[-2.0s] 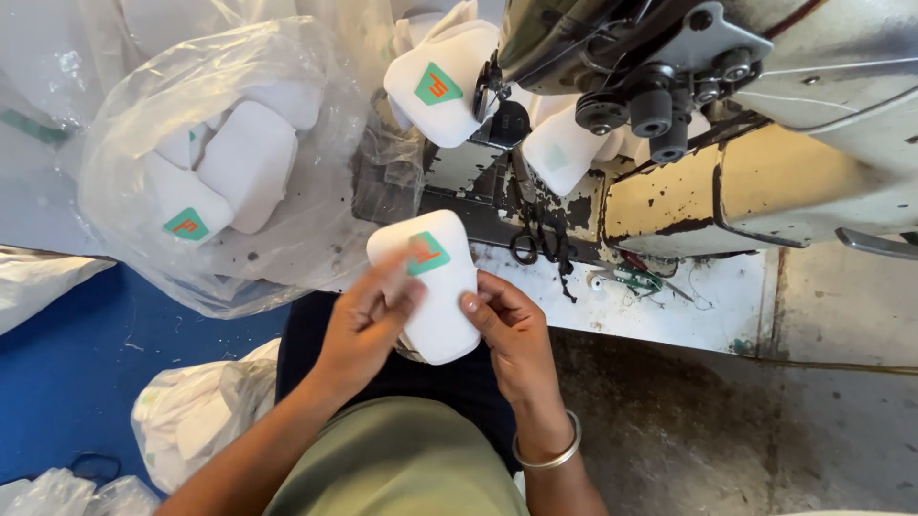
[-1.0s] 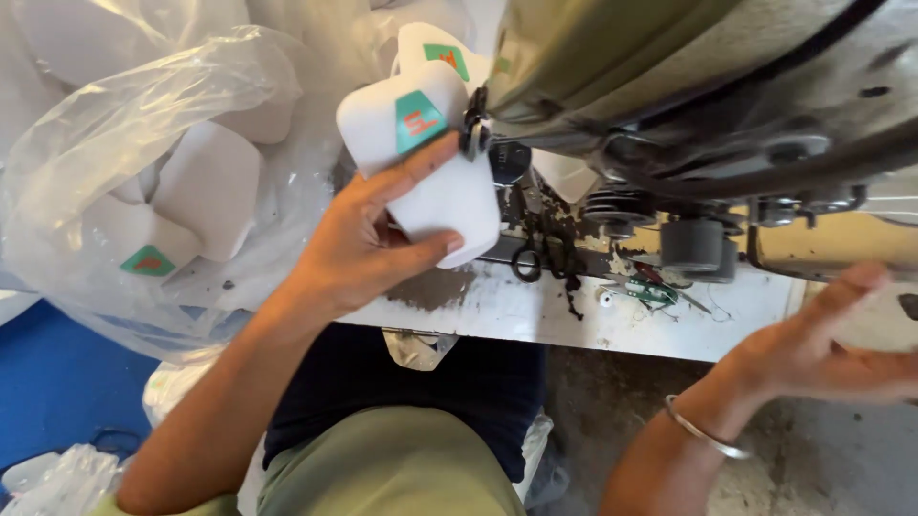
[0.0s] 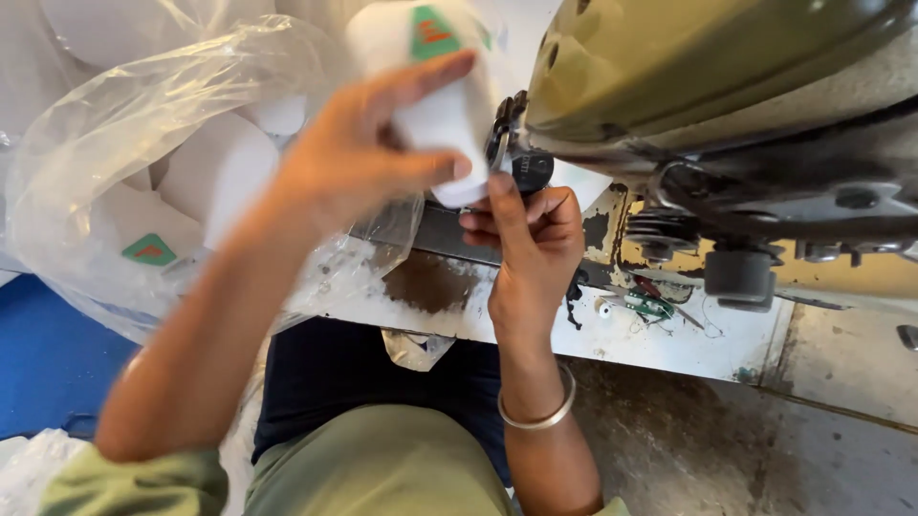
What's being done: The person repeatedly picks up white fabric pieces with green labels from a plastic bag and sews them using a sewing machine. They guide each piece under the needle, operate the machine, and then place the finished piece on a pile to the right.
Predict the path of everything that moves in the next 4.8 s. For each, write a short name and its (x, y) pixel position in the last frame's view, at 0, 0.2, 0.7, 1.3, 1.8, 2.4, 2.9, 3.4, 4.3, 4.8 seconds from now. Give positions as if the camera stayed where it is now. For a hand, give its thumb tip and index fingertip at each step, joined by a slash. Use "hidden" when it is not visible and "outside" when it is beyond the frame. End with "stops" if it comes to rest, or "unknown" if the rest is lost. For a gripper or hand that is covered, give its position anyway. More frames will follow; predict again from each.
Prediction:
white fabric piece with green label: (427, 100) (407, 134) (421, 179) (446, 119) (454, 116) stops
white fabric piece with green label: (218, 175) (218, 175) (218, 175) (218, 175) (219, 189) (406, 346) (445, 298) (445, 178) (450, 121) (400, 128)
left hand: (467, 185)/(480, 80) (438, 194)/(413, 136) (451, 265)/(447, 213) (457, 163)/(461, 105) (223, 268)/(179, 220) (356, 419)/(331, 357) (468, 388)/(481, 321) (492, 258)/(488, 144) (440, 190)/(496, 80) (450, 200)/(423, 116)
right hand: (502, 188)/(527, 216) (493, 186)/(529, 214) (499, 193)/(531, 217) (843, 303)/(886, 329) (661, 323)/(691, 320) (435, 389)/(439, 352) (498, 327)/(500, 303) (620, 226)/(650, 231) (493, 192)/(519, 224) (490, 195)/(527, 220)

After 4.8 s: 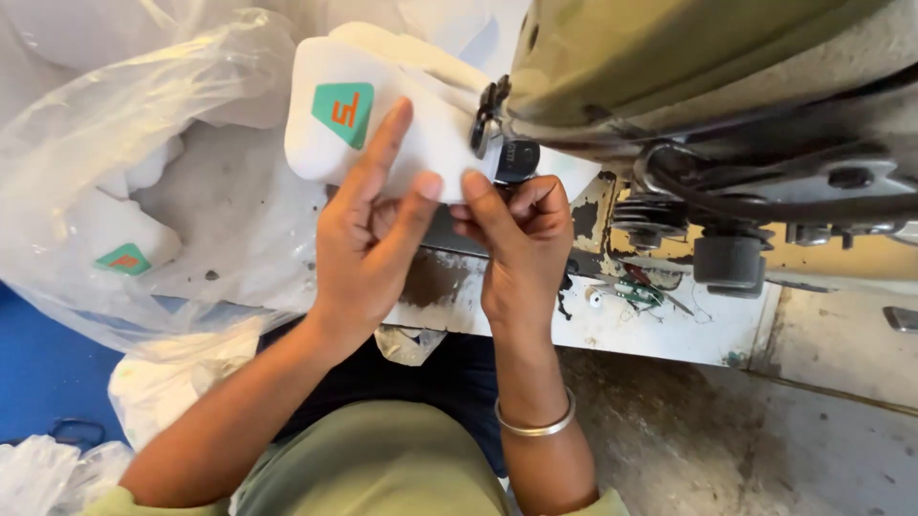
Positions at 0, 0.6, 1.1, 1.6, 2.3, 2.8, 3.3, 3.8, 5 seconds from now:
white fabric piece with green label: (390, 122) (415, 172) (422, 122) (431, 128) stops
white fabric piece with green label: (122, 238) (122, 238) (122, 238) (148, 281) (386, 395) (414, 339) (425, 217) (429, 157) (366, 132)
clear plastic bag with a few fabric pieces: (161, 186) (161, 186) (161, 186) (175, 254) stops
left hand: (439, 189)/(410, 106) (447, 243)/(430, 184) (426, 176)/(427, 115) (190, 303)/(110, 302) (359, 428)/(320, 309) (426, 396)/(439, 345) (491, 303)/(463, 213) (459, 244)/(464, 134) (433, 194)/(391, 102)
right hand: (480, 184)/(517, 209) (489, 189)/(520, 209) (807, 298)/(859, 326) (643, 318)/(649, 303) (419, 422)/(414, 396) (463, 360)/(456, 340) (496, 233)/(497, 216) unknown

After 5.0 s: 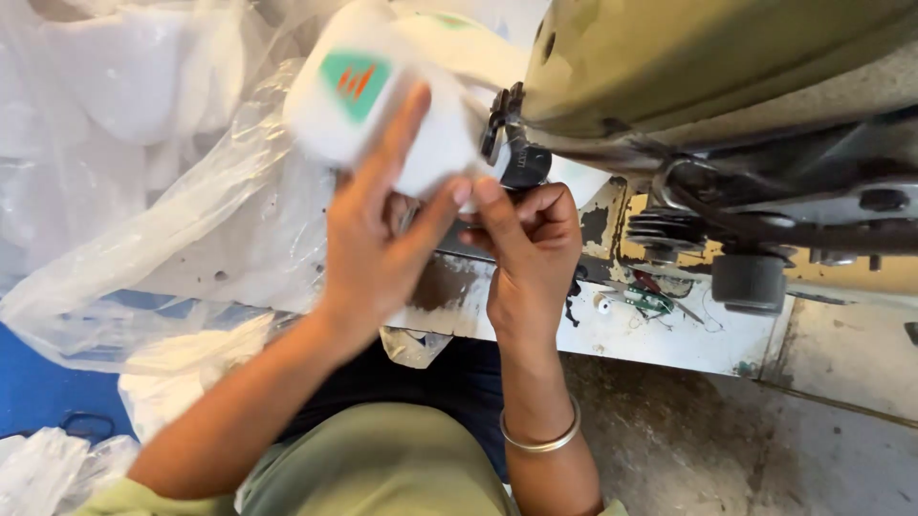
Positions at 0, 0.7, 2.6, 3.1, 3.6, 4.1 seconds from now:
white fabric piece with green label: (387, 115) (433, 176) (450, 148) stops
clear plastic bag full of fabric pieces: hidden hidden (71, 130) (94, 155) (160, 176) (174, 137)
left hand: (457, 181)/(416, 84) (461, 248)/(450, 198) outside outside (9, 353)/(44, 317) (49, 339)/(14, 332)
right hand: (497, 186)/(524, 217) (503, 203)/(535, 222) (217, 8)/(230, 24) (294, 68)/(304, 87) (293, 192)/(287, 192) (320, 127)/(305, 126)

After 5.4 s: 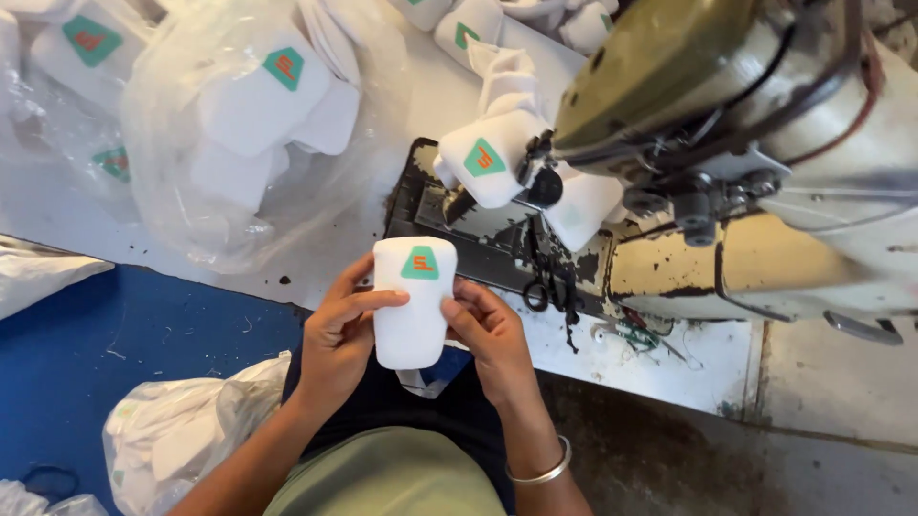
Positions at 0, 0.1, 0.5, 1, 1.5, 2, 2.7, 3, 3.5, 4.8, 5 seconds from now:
white fabric piece with green label: (413, 301) (434, 310) (469, 318) (493, 224) (517, 152) (517, 147) (477, 128) (477, 142) (496, 153) (507, 138) (507, 138)
white fabric piece with green label: (265, 93) (265, 93) (265, 93) (265, 93) (265, 93) (265, 93) (265, 93) (265, 93) (265, 93) (428, 283) (444, 291)
left hand: (385, 322)/(401, 298) (388, 332)/(420, 296) (478, 351)/(498, 313) (537, 273)/(537, 208) (546, 204)/(551, 131) (534, 190)/(550, 124) (510, 161)/(508, 126) (486, 158)/(463, 121) (525, 201)/(520, 167) (436, 275)/(420, 250) (461, 296)/(452, 254)
right hand: (452, 305)/(442, 283) (474, 317)/(465, 293) (512, 339)/(504, 323) (546, 226)/(542, 213) (833, 269)/(880, 285) (666, 236)/(671, 231) (548, 167)/(567, 191) (551, 166)/(566, 193) (565, 197)/(585, 202) (471, 295)/(459, 286) (501, 295)/(482, 289)

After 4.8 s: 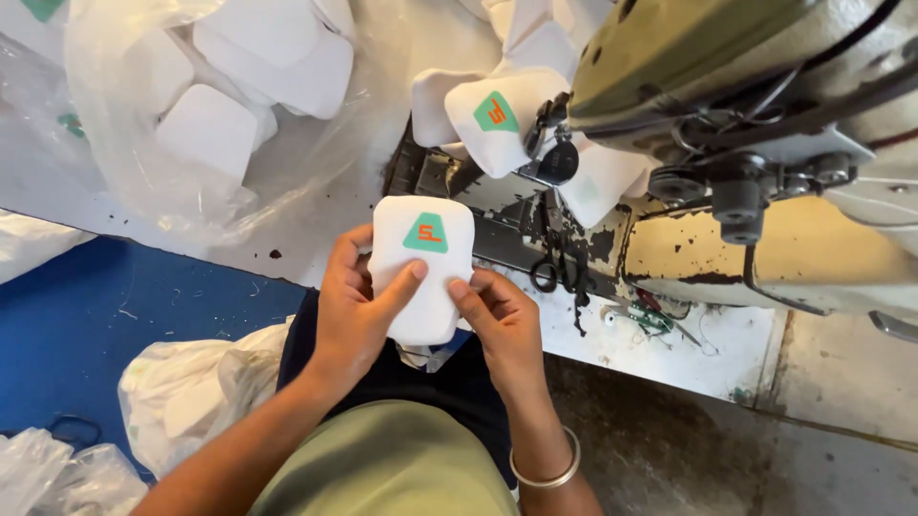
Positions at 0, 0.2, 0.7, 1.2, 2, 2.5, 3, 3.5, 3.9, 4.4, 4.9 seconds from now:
white fabric piece with green label: (422, 269) (442, 279) (490, 214) (495, 136) (511, 89) (463, 100) (477, 156) (493, 109) (498, 115) stops
white fabric piece with green label: (261, 26) (261, 26) (261, 26) (261, 26) (261, 26) (261, 26) (261, 26) (261, 26) (266, 38) (420, 238) (464, 283)
left hand: (420, 268)/(404, 240) (449, 290)/(438, 245) (536, 273)/(543, 205) (523, 197)/(532, 110) (514, 141)/(554, 62) (508, 140)/(490, 87) (504, 208)/(501, 173) (523, 121)/(520, 83) (346, 50)/outside (386, 273)/(416, 243) (437, 332)/(472, 304)
right hand: (460, 288)/(449, 277) (493, 288)/(474, 280) (546, 221)/(543, 206) unknown

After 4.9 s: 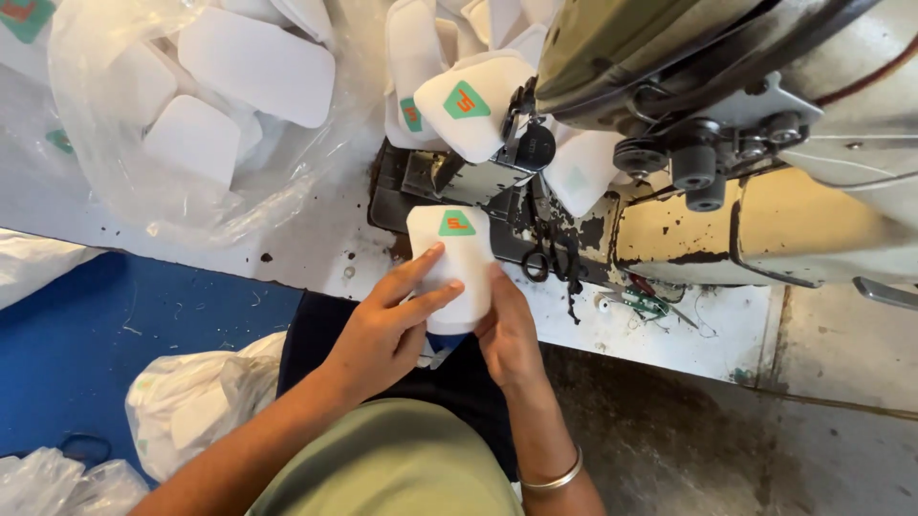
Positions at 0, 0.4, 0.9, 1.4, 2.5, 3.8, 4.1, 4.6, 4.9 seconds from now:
white fabric piece with green label: (450, 267) (442, 281) (456, 276) (468, 137) (487, 67) (456, 125) (453, 90) (469, 99) (469, 99)
white fabric piece with green label: (258, 66) (258, 66) (258, 66) (258, 66) (258, 66) (258, 66) (258, 66) (259, 49) (338, 134)
left hand: (421, 314)/(453, 282) (442, 307)/(466, 291) (472, 321)/(493, 290) (516, 208)/(506, 122) (494, 118)/(525, 38) (474, 164)/(468, 127) (464, 108)/(465, 67) (289, 92)/(278, 9) (322, 142)/(329, 117)
right hand: (503, 267)/(470, 258) (467, 318)/(464, 297) (494, 310)/(496, 277) (522, 158)/(530, 152) (519, 125)/(543, 154) (514, 151)/(543, 168) (793, 220)/(841, 239) (695, 230)/(718, 236) (460, 250)/(469, 225)

